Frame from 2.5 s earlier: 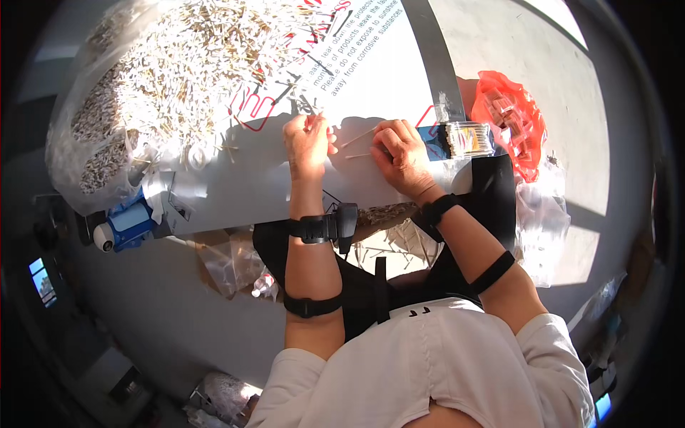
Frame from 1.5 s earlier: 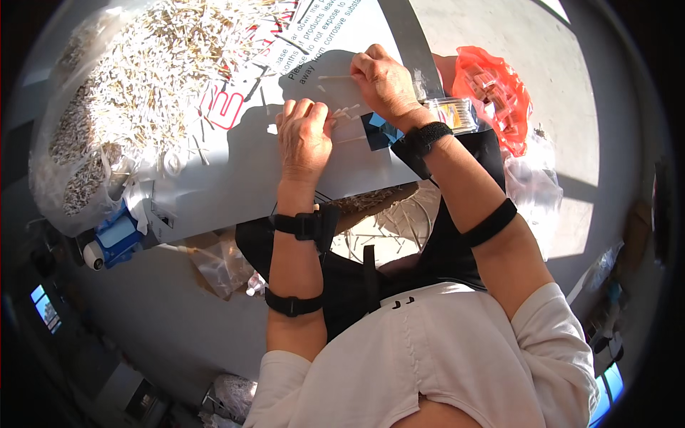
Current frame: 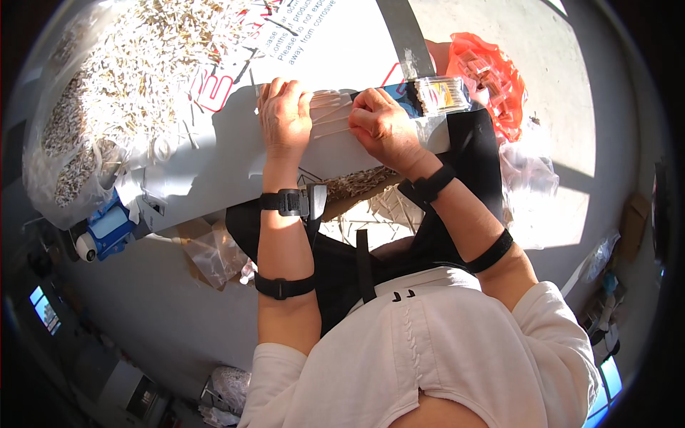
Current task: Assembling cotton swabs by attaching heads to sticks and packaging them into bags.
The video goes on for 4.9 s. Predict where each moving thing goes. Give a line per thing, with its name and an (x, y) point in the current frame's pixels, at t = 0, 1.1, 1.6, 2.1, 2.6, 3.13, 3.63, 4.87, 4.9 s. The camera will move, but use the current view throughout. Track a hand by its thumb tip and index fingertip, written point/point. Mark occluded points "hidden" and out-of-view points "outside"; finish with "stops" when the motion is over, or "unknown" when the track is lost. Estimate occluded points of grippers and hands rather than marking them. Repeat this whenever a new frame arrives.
left hand: (305, 96)/(306, 88) (286, 101)/(272, 80) (298, 118)/(301, 103) (308, 109)/(305, 105) (311, 111)/(310, 109) (313, 101)/(308, 83) (254, 93)/(241, 94) (293, 78)/(293, 76) (292, 78)/(292, 76)
right hand: (357, 129)/(357, 128) (353, 92)/(350, 68) (349, 94)/(342, 77) (356, 89)/(349, 79) (359, 89)/(350, 79) (356, 83)/(345, 66) (367, 87)/(359, 73) (362, 89)/(359, 79) (362, 90)/(359, 79)

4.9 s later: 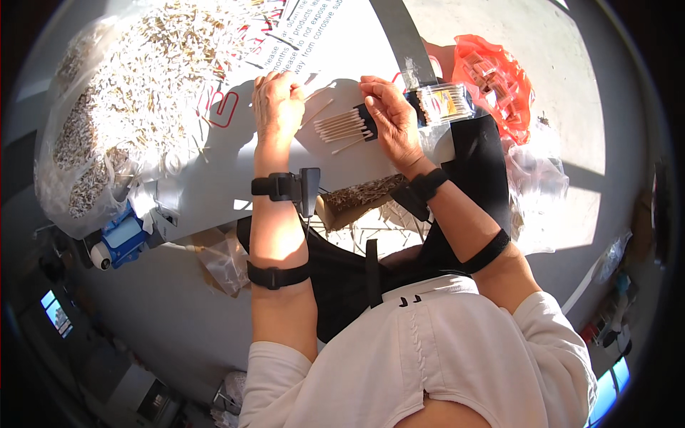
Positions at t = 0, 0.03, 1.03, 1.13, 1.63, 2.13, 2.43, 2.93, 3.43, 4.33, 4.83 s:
left hand: (298, 91)/(298, 89) (297, 90)/(297, 88) (298, 105)/(284, 86) (297, 104)/(278, 84) (302, 100)/(302, 78) (301, 102)/(302, 76) (319, 114)/(308, 97) (318, 110)/(296, 90) (357, 137)/(330, 94) (321, 106)/(314, 82) (338, 113)/(311, 88)
right hand: (366, 100)/(363, 89) (366, 100)/(363, 90) (368, 86)/(358, 68) (354, 79)/(343, 63) (364, 96)/(355, 80) (359, 100)/(353, 82) (369, 95)/(358, 81) (367, 94)/(357, 81) (379, 93)/(369, 78) (368, 98)/(359, 81) (376, 98)/(371, 83)

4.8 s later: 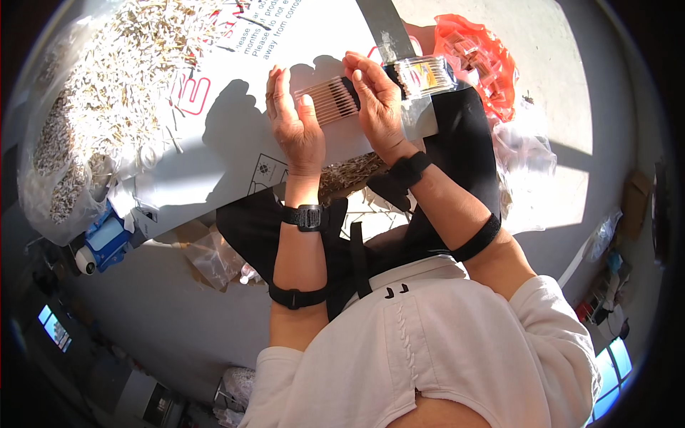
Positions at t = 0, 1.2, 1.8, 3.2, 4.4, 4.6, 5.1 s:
left hand: (312, 90)/(284, 67) (360, 114)/(317, 76) (357, 111)/(312, 74) (362, 119)/(316, 74) unknown
right hand: (351, 73)/(347, 59) (333, 72)/(338, 70) (376, 142)/(381, 138) (364, 108)/(358, 103) (360, 97)/(352, 86) (359, 98)/(351, 85) (356, 98)/(350, 91)

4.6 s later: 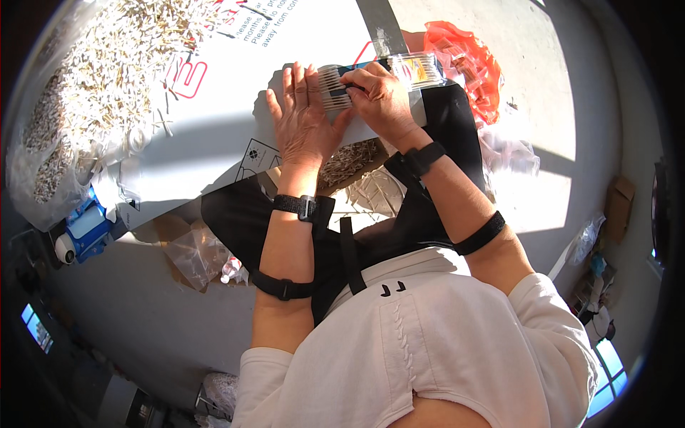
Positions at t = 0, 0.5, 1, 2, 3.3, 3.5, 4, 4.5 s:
row of cotton swabs: (326, 89) (327, 89) (327, 89) (327, 91) (380, 75) (381, 75) (404, 73) hidden
right hand: (351, 91)/(344, 78) (348, 91)/(343, 83) (344, 87)/(342, 75) (351, 95)/(337, 61) (448, 53)/(446, 41) (426, 52)/(417, 43) (430, 54)/(416, 48) (447, 55)/(437, 50)

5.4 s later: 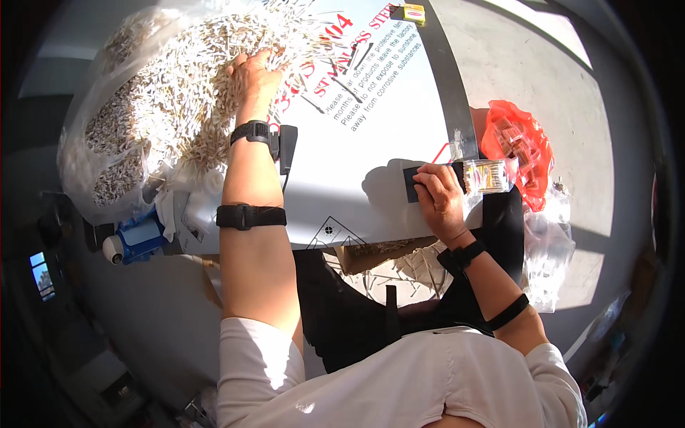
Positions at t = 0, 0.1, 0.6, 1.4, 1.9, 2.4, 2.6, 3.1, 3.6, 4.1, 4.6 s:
loose handful of cotton swabs: (263, 49) (255, 52) (296, 111) (343, 146) (324, 121) (326, 134) stops
small bunch of cotton swabs: hidden hidden hidden hidden (391, 155) (396, 178) stops
left hand: (276, 72)/(268, 55) (265, 72)/(262, 62) (294, 118)/(292, 116) (333, 183)/(321, 155) (326, 163)/(319, 138) (386, 193)/(390, 154) (381, 185)/(384, 177) (368, 193)/(363, 178) (375, 194)/(370, 191) stops
right hand: (420, 187)/(418, 178) (417, 187)/(416, 178) (415, 183)/(415, 177) (395, 177)/(414, 157) (404, 155)/(407, 155) (406, 184)/(410, 175) (409, 182)/(408, 173) (417, 172)/(416, 158) (409, 163)/(411, 158) (413, 161)/(411, 153) (420, 147)/(420, 140)

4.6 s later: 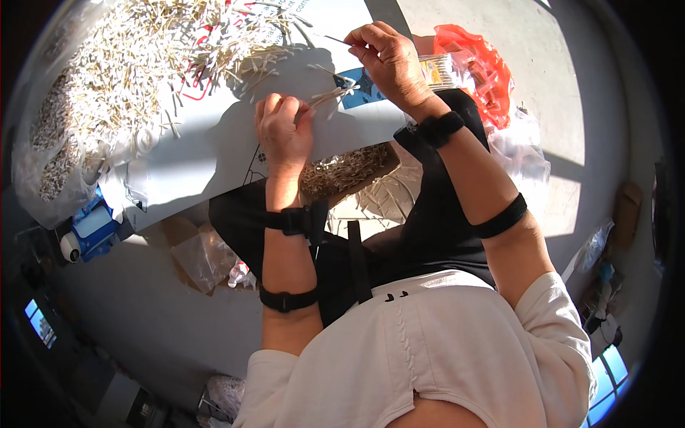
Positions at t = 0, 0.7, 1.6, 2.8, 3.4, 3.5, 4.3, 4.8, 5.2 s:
left hand: (309, 113)/(304, 111) (329, 110)/(313, 93) (323, 100)/(318, 99) (309, 121)/(303, 121) (312, 108)/(280, 85) (307, 107)/(279, 83) (270, 100)/(271, 94) (254, 70)/(257, 60) (292, 76)/(292, 75)
right hand: (349, 53)/(349, 45) (344, 90)/(355, 81) (359, 88)/(361, 90) (351, 77)/(354, 67) (357, 76)/(347, 71) (361, 78)/(350, 69) (365, 81)/(360, 69) stops

